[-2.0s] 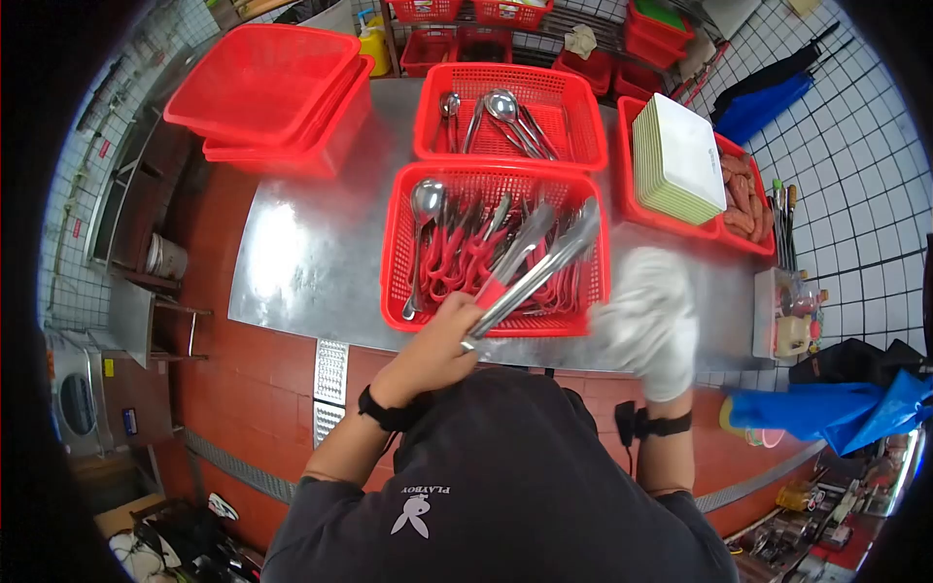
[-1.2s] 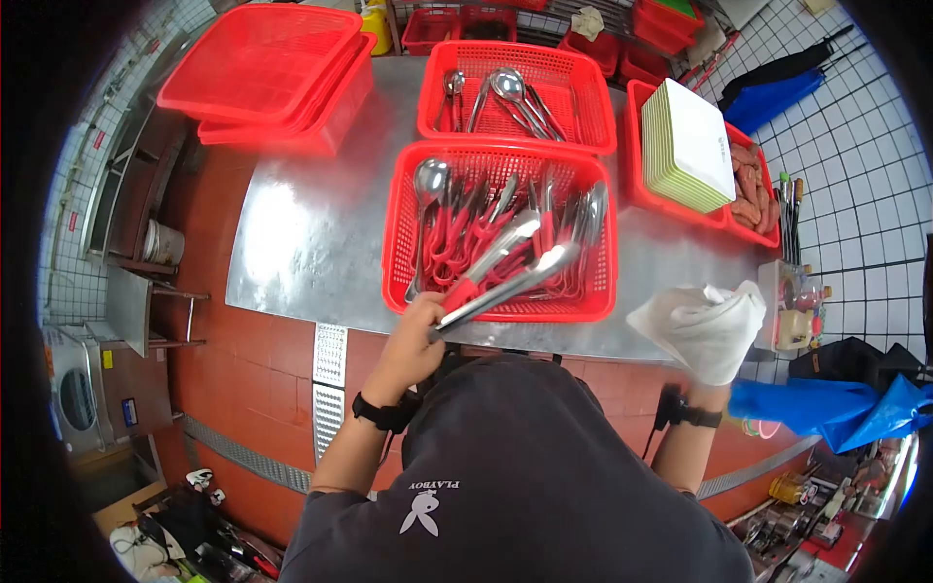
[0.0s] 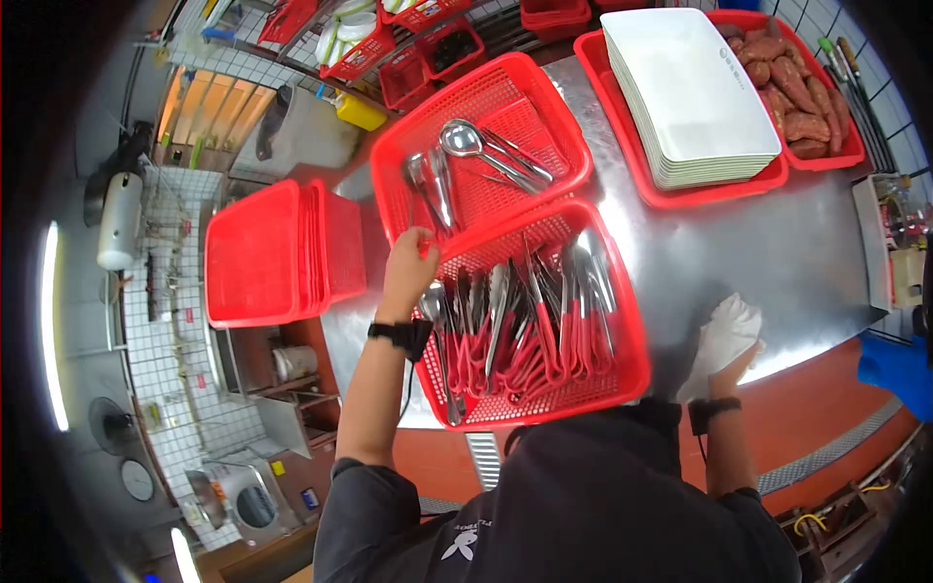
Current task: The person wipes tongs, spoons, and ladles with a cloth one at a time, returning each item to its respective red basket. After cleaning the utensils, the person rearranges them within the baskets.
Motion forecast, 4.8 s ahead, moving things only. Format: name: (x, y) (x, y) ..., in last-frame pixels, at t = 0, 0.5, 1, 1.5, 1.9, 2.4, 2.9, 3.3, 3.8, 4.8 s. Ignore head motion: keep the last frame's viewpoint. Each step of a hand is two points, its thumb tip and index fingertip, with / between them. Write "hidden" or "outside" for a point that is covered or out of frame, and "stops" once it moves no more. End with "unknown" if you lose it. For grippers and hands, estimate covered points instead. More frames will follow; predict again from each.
white cloth: (723, 343) (722, 347) (725, 346) (576, 442) (526, 485) (526, 475) (702, 364) (670, 351) (667, 351) (667, 359)
red-handled tongs: (426, 189) (427, 188) (313, 209) (465, 372) (543, 439) (533, 401) (487, 389) (520, 372) (547, 359) (541, 330)
left hand: (435, 250)/(431, 239) (453, 234)/(432, 239) (324, 275)/(323, 278) (490, 451)/(487, 425) (500, 481)/(506, 445) (514, 464)/(503, 432) (485, 450)/(468, 415) (513, 429)/(494, 397) (551, 454)/(541, 401) (546, 404)/(549, 386)
right hand: (716, 329)/(734, 318) (715, 324)/(729, 316) (722, 326)/(735, 313) (565, 438)/(561, 425) (493, 481)/(504, 468) (496, 465)/(494, 453) (741, 328)/(746, 326) (708, 341)/(714, 336) (710, 338)/(722, 330) (706, 343)/(709, 342)

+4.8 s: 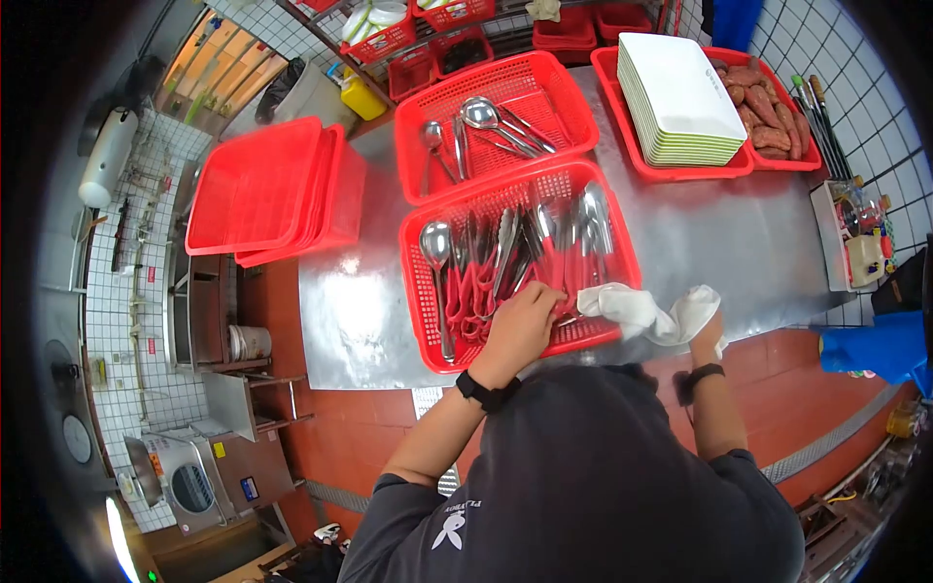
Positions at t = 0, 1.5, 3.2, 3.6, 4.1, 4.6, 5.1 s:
white cloth: (653, 313) (657, 318) (575, 343) (602, 332) (589, 366) (679, 315) (682, 318)
plain steel tongs: (461, 149) (456, 151) (572, 302) (573, 326) (585, 314) (566, 327) (421, 299)
left hand: (557, 318)/(562, 298) (454, 187)/(442, 178) (539, 371)/(539, 356) (538, 402)/(547, 396) (548, 388)/(556, 358) (536, 395)/(537, 371) (438, 334)/(426, 323)
right hand: (689, 295)/(691, 298) (680, 297)/(689, 294) (536, 354)/(535, 330) (569, 311)/(564, 309) (552, 348)/(559, 353) (689, 283)/(693, 275) (695, 320)/(724, 309)

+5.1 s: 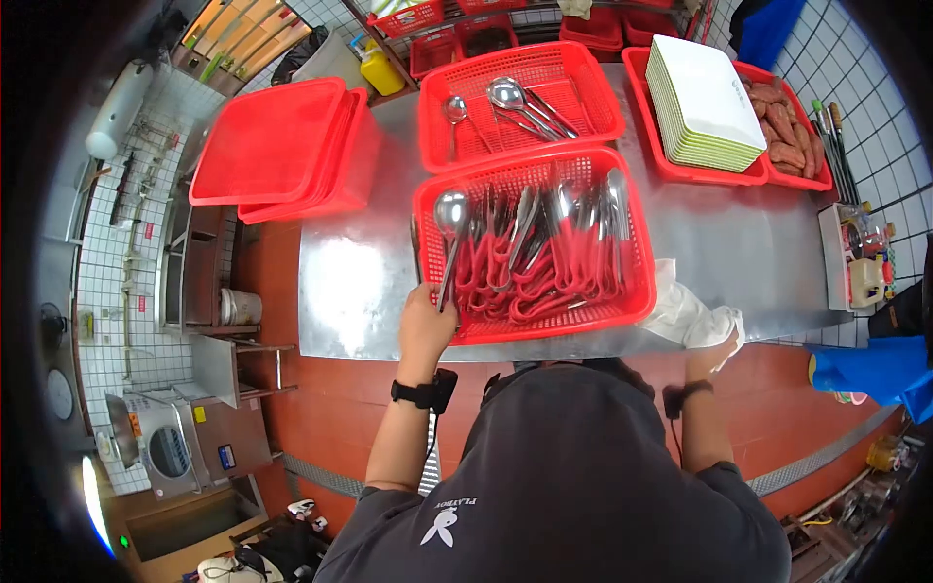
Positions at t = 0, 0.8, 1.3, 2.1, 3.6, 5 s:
white cloth: (688, 315) (690, 311) (687, 310) (707, 297) (529, 287) (600, 347)
steel serving spoon: (462, 120) (462, 120) (442, 131) (366, 247) (636, 253) (705, 262)
left hand: (447, 302)/(435, 290) (447, 161)/(441, 156) (441, 165)/(447, 154) (397, 307)/(393, 294) (521, 367)/(537, 328) (578, 364)/(580, 360)
right hand: (700, 318)/(730, 311) (706, 307)/(726, 300) (709, 303)/(729, 302) (701, 276)/(705, 277) (574, 245)/(531, 222) (575, 350)/(567, 339)

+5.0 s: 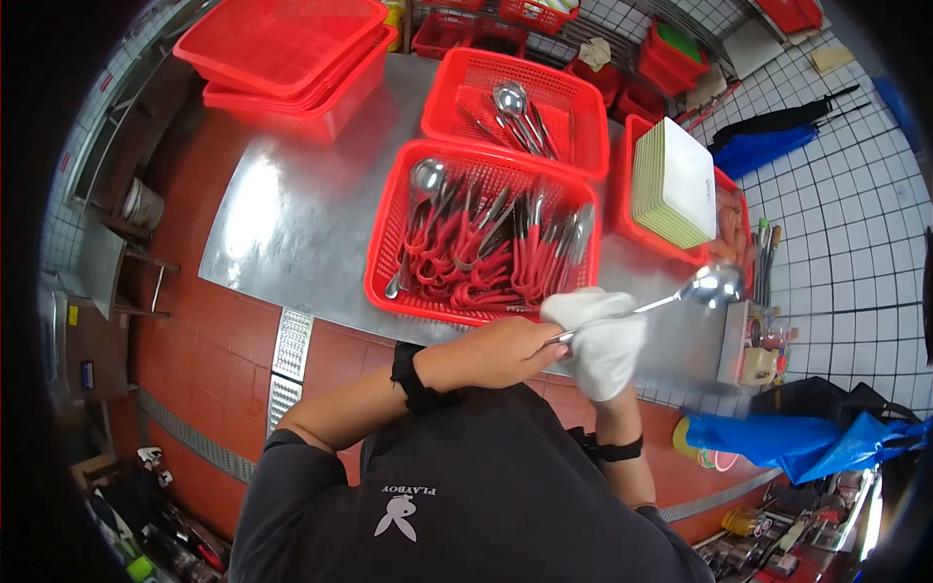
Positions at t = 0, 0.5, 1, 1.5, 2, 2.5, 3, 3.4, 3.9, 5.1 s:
white cloth: (599, 338) (618, 340) (618, 328) (628, 336) (630, 341) (625, 337) (618, 339) (614, 340) (612, 341) (621, 336)
steel serving spoon: (663, 302) (569, 312) (458, 259) (469, 236) (472, 240) (472, 240) hidden hidden hidden hidden
left hand: (558, 354)/(549, 352) (471, 353)/(476, 374) (430, 287)/(444, 304) (428, 260)/(450, 291) (426, 220)/(414, 231) (594, 164)/(583, 163) (559, 174)/(549, 175) (568, 174)/(552, 175) (567, 175)/(548, 177) (560, 172)/(548, 172)
right hand: (574, 337)/(568, 326) (601, 332)/(593, 316) (618, 320)/(620, 307) (641, 329)/(647, 317) (643, 326)/(644, 324) (626, 318)/(635, 322) (619, 324)/(635, 328) (612, 327)/(629, 329) (609, 331)/(630, 331) (626, 321)/(632, 330)

